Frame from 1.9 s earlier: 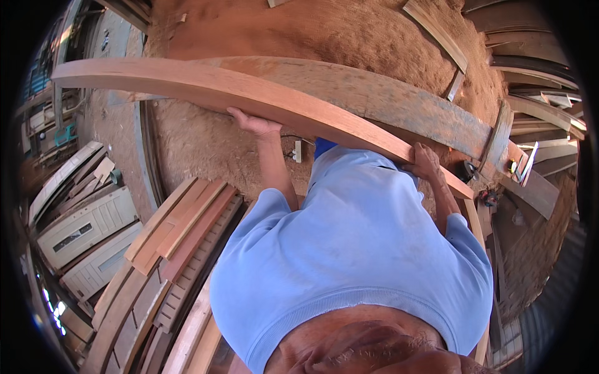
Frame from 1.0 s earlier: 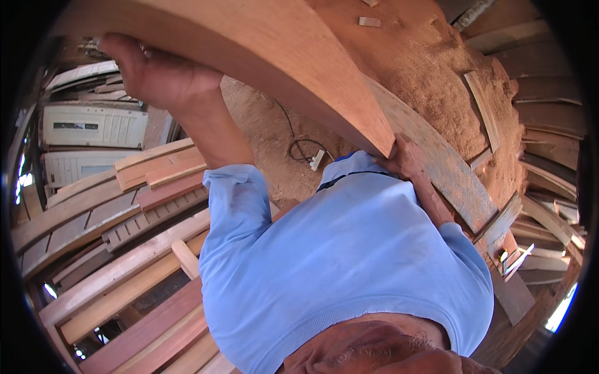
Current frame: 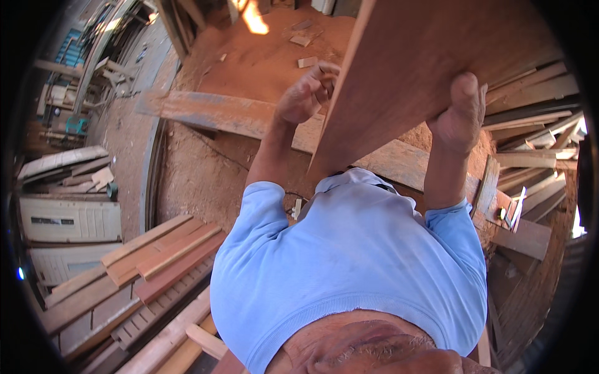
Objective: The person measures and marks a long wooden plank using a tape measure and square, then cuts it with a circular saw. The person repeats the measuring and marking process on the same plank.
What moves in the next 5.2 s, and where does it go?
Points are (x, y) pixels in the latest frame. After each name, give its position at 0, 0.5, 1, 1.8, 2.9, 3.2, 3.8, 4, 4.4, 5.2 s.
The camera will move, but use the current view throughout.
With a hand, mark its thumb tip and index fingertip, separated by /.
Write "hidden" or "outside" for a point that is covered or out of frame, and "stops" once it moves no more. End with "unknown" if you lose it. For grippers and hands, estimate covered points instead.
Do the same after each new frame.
long reddish wooden plank: (412, 65) (472, 114) (502, 175) (432, 185) (392, 154) (387, 152) (391, 148) (395, 151) (493, 206) (493, 206)
left hand: (309, 86)/(339, 73) (377, 141)/(377, 147) (400, 172)/(391, 173) (368, 156)/(356, 167) (322, 124)/(309, 127) (315, 124)/(303, 126) (307, 114)/(299, 119) (319, 107)/(311, 109) (403, 150)/(411, 136) (424, 187)/(442, 171)
right hand: (466, 82)/(449, 32) (527, 153)/(514, 110) (533, 213)/(531, 181) (461, 192)/(451, 179) (413, 171)/(399, 169) (409, 168)/(395, 166) (401, 160)/(389, 165) (401, 164)/(388, 170) (399, 176)/(392, 181) (399, 261)/(391, 265)

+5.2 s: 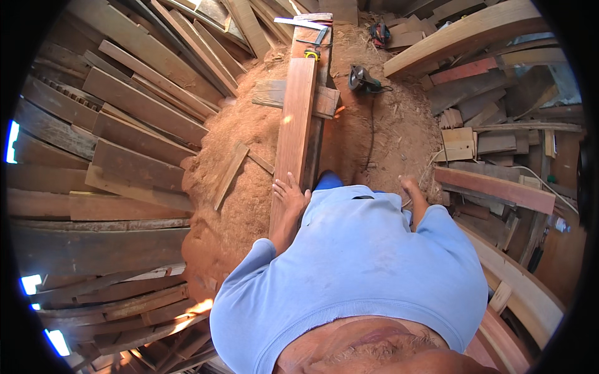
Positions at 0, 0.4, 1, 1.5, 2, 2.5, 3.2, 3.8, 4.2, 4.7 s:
left hand: (308, 192)/(287, 173) (317, 130)/(303, 108) (320, 74)/(312, 62) (317, 72)/(310, 58) (318, 72)/(309, 60) (306, 73)/(288, 69) (323, 122)/(295, 108) (320, 126)/(295, 107) (320, 129)/(294, 109) (311, 64)/(309, 66)
right hand: (398, 176)/(404, 180) (364, 131)/(368, 136) (388, 166)/(387, 174) (383, 150)/(378, 157) (382, 152)/(381, 159) (390, 141)/(394, 148) (324, 47)/(330, 45) (309, 40)/(310, 40) (317, 65)/(319, 58) (317, 60)/(317, 63)

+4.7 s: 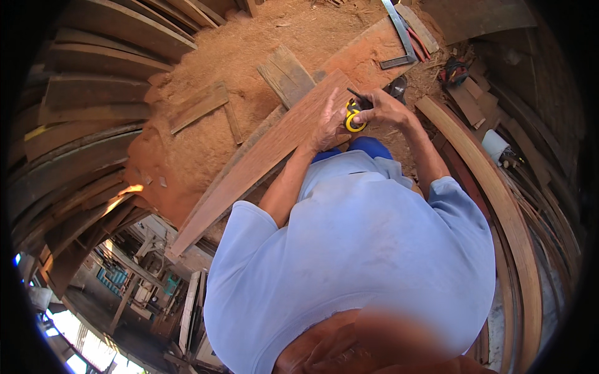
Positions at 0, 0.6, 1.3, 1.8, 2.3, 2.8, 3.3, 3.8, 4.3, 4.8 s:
yellow and black tape measure: (355, 118) (357, 113) (378, 121) (378, 117) (373, 67) stops
metal try square with dark handle: (402, 36) (402, 36) (402, 36) (402, 36) (402, 36) (407, 39) (401, 60) (335, 85) (330, 76) (403, 59)
dark pencil: (357, 94) hidden hidden hidden hidden hidden (415, 77) (359, 107) (358, 100) (415, 72)
left hand: (346, 110)/(345, 93) (350, 103)/(349, 100) (333, 71)/(331, 71) (334, 71)/(331, 69) (309, 107)/(300, 98) (310, 108)/(300, 99) (340, 116)/(327, 79) (344, 128)/(342, 91) (341, 123)/(347, 94) (342, 116)/(347, 90)
right hand: (354, 120)/(354, 108) (346, 122)/(362, 106) (368, 129)/(380, 110) (369, 123)/(381, 104) (364, 69)/(387, 59) (407, 52)/(424, 61) (403, 76)/(404, 76) (351, 116)/(351, 110) (347, 107)/(346, 103) (402, 72)/(401, 73)

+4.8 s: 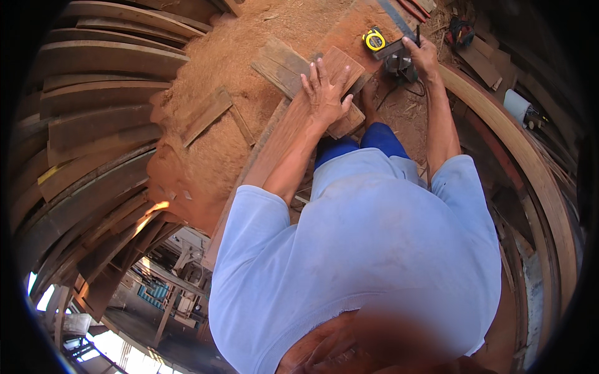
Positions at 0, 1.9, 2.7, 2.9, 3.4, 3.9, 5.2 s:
yellow and black tape measure: (374, 40) (291, 171) (271, 177) (284, 167) (272, 178) (297, 163) (257, 188)
metal try square with dark handle: (400, 22) outside stops
left hand: (350, 97)/(349, 68) (288, 170)/(289, 159) (260, 182)/(262, 175) (248, 208)/(250, 204) (255, 190)/(257, 185) (235, 224)/(234, 221) (245, 206)/(246, 203)
right hand: (404, 38)/(402, 39) (296, 180)/(284, 159) (275, 180)/(268, 171) (293, 163)/(286, 157) (278, 179)/(270, 170) (307, 153)/(298, 146) (262, 203)/(255, 192)

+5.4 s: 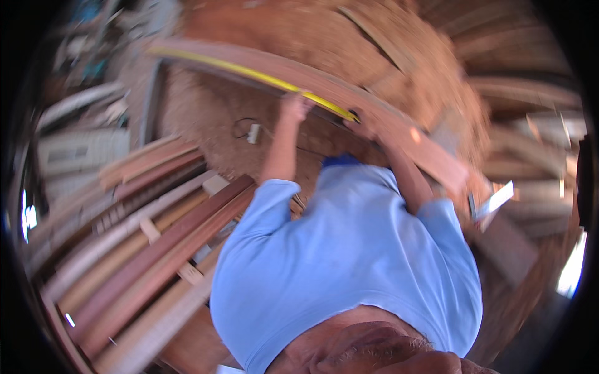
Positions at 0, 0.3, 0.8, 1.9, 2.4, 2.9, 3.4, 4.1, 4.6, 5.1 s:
yellow and black tape measure: (355, 117) (420, 167) (457, 188) (455, 187) (457, 188) (456, 187) (446, 182) stops
dark pencil: hidden (427, 161) (465, 183) (465, 182) (466, 182) (464, 181) (479, 192) (456, 195) stops
left hand: (302, 91)/(302, 91) (330, 107)/(329, 107) (341, 111)/(339, 115) stops
right hand: (344, 122)/(349, 110) (418, 175)/(425, 163) (457, 197)/(463, 187) (456, 196)/(461, 186) (457, 195)/(460, 184) (456, 191)/(457, 184) (479, 186)/(473, 192) (454, 191)/(455, 190) (450, 187)/(450, 186) (447, 186)/(447, 185)

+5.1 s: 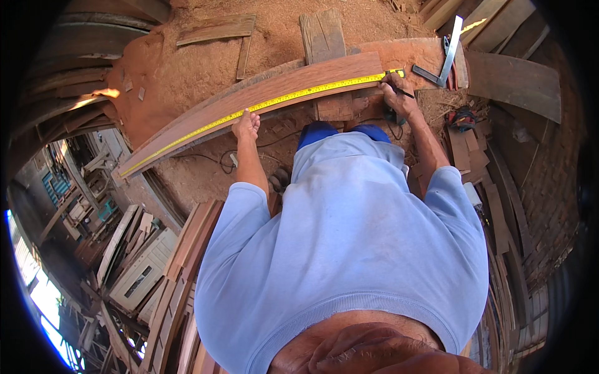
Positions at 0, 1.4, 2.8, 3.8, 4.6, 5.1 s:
yellow and black tape measure: (396, 74) (391, 75) (330, 124) (361, 116) (390, 89) (406, 75)
dark pencil: (399, 89) (401, 64) hidden hidden hidden hidden
left hand: (247, 109)/(248, 114) (247, 109)/(248, 113) (195, 135)/(198, 132) (299, 101)/(297, 101) (259, 60)/(245, 52) (252, 62)/(240, 50)
right hand: (382, 85)/(384, 83) (397, 77)/(391, 62) (330, 132)/(324, 119) (358, 122)/(355, 109) (395, 82)/(392, 59) (397, 100)/(408, 91)

